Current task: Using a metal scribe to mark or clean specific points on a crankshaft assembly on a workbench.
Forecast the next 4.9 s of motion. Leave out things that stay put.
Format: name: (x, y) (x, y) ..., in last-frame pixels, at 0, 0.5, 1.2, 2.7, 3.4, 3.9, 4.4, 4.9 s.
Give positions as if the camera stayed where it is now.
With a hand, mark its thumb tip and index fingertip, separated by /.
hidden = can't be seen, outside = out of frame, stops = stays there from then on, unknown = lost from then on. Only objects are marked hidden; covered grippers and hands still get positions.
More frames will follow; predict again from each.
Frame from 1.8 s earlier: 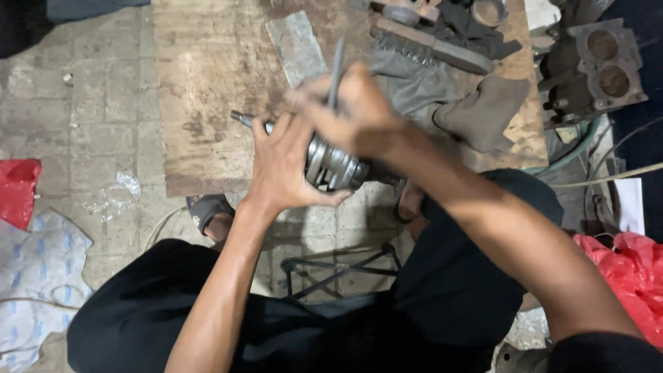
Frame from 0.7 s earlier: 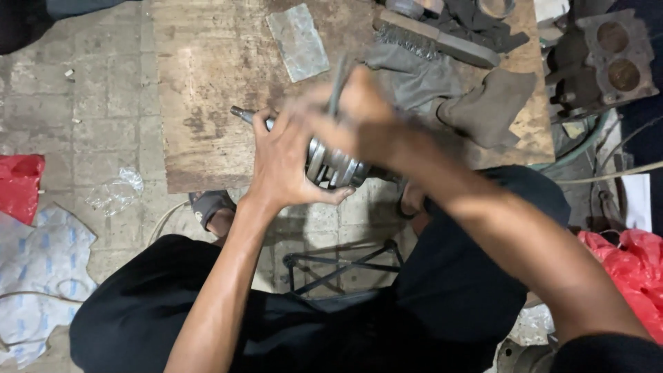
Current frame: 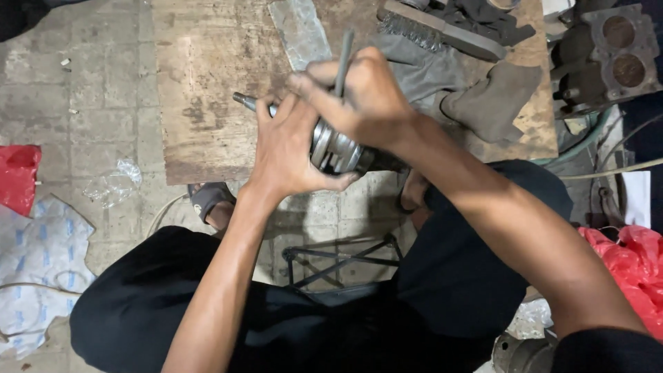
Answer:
steel crankshaft assembly: (330, 148) (325, 166) (327, 136) (329, 141) (342, 144) (337, 153) stops
thin metal scribe rod: (342, 79) (315, 126) (388, 81) (385, 88) (394, 52) (363, 65) (341, 100) (334, 103)
left hand: (357, 175)/(329, 90) (345, 178)/(322, 129) (302, 189)/(290, 116) (511, 304)/(510, 277) (370, 175)/(327, 107) (366, 182)/(330, 124) (367, 177)/(329, 125) (365, 169)/(333, 121)
right hand: (296, 81)/(326, 113) (287, 133)/(294, 142) (342, 60)/(361, 109) (335, 74)/(354, 116) (350, 42)/(360, 92) (307, 95)/(321, 121) (302, 91)/(321, 117) (299, 118)/(311, 132)

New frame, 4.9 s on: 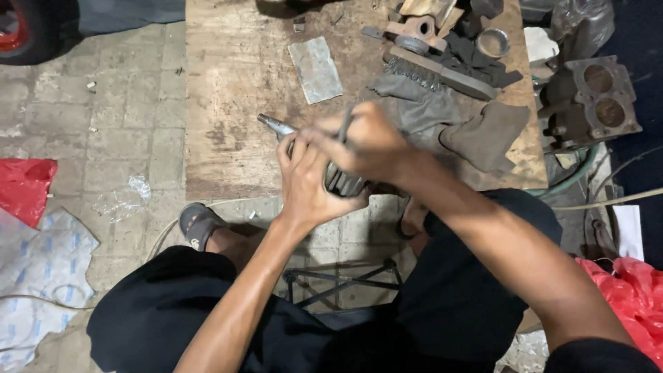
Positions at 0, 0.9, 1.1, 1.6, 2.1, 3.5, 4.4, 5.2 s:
thin metal scribe rod: (343, 131) (343, 125) (344, 126) (358, 112) (343, 127) (337, 135) (355, 106) (358, 97)
left hand: (368, 190)/(341, 147) (370, 184)/(342, 149) (375, 183)/(344, 145) (373, 187)/(344, 127) (366, 189)/(339, 135) (368, 199)/(340, 153) (369, 201)/(340, 147) (365, 208)/(336, 144)
right hand: (312, 142)/(321, 155) (318, 127)/(327, 136) (313, 121)/(324, 131) (317, 113)/(332, 135) (308, 132)/(327, 151) (304, 141)/(322, 157) (329, 97)/(346, 124) (323, 96)/(344, 128)

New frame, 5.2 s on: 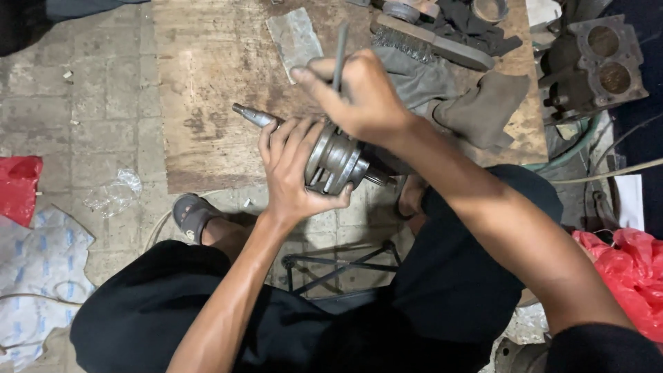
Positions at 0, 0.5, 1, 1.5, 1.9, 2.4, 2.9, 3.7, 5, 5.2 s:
steel crankshaft assembly: (328, 159) (332, 155) (335, 154) (345, 120) (342, 137) (337, 134) (332, 149) (332, 145) (332, 150) (335, 138)
thin metal scribe rod: (338, 73) (357, 62) (375, 65) (402, 37) (369, 39) (355, 47) (326, 91) (330, 84) (327, 86) (349, 42)
left hand: (354, 194)/(320, 127) (354, 184)/(321, 124) (360, 173)/(325, 122) (373, 132)/(339, 86) (364, 151)/(330, 102) (365, 146)/(331, 98) (359, 148)/(330, 109) (362, 145)/(326, 97) (359, 154)/(322, 109) (360, 157)/(327, 106)
right hand: (299, 73)/(325, 108) (319, 60)/(351, 88) (353, 42)/(336, 83) outside/(369, 40) (336, 26)/(344, 72) (315, 46)/(307, 71) (291, 97)/(310, 122) (295, 81)/(315, 114) (293, 79)/(305, 112) (313, 38)/(329, 77)

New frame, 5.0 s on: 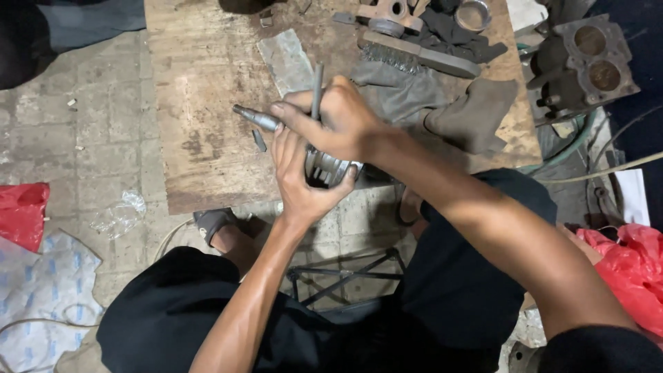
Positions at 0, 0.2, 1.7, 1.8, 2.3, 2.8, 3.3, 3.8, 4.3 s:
thin metal scribe rod: (316, 104) (334, 62) (336, 65) (328, 75) (333, 69) (335, 70) (322, 86) (337, 69) (325, 90)
right hand: (282, 100)/(296, 130) (299, 60)/(317, 95) (301, 57)/(324, 93) (292, 71)/(316, 111) (296, 68)/(318, 105) (301, 63)/(315, 101) (286, 96)/(297, 126) (303, 61)/(320, 97) (285, 94)/(315, 124)

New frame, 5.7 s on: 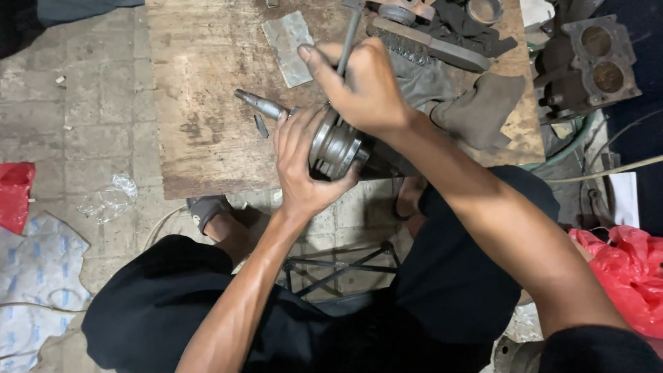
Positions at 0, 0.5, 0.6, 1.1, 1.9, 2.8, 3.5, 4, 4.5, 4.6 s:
thin metal scribe rod: (344, 58) (336, 88) (338, 70) (352, 61) (350, 59) (355, 51) (344, 58) (327, 73) (320, 98) (338, 69)
right hand: (306, 52)/(335, 89) (292, 91)/(315, 121) (303, 68)/(323, 109) (316, 57)/(340, 94) (309, 62)/(329, 100) (322, 38)/(330, 80) (307, 48)/(326, 89) (289, 85)/(296, 116) (281, 109)/(312, 135) (300, 75)/(322, 111)

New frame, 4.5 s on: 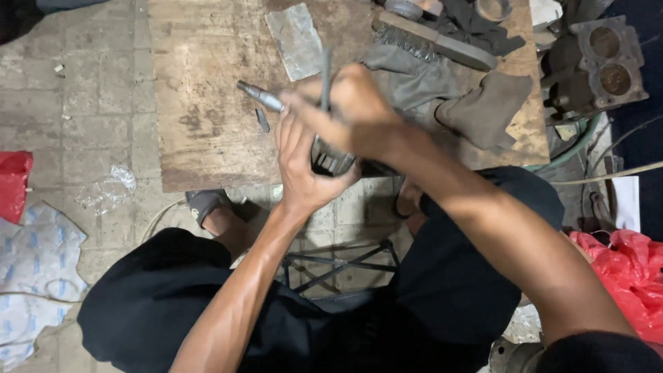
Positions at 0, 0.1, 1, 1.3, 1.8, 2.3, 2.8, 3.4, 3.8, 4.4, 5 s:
steel crankshaft assembly: (330, 153) (334, 142) (333, 146) (339, 139) (332, 151) (333, 144) (333, 145) (331, 150) stops
thin metal scribe rod: (325, 91) (344, 62) (334, 75) (357, 46) (328, 71) (339, 57) (342, 53) (337, 64) (347, 55) (334, 62) (338, 62)
left hand: (356, 156)/(323, 108) (363, 151)/(328, 105) (360, 152)/(327, 108) (364, 158)/(330, 109) (359, 160)/(321, 117) stops
right hand: (285, 102)/(316, 130) (305, 67)/(327, 105) (291, 86)/(315, 117) (318, 36)/(337, 77) (285, 84)/(314, 121) (300, 53)/(326, 95) (306, 47)/(328, 88) (298, 65)/(324, 106) (307, 44)/(341, 85) (294, 70)/(321, 109) (291, 75)/(324, 112)

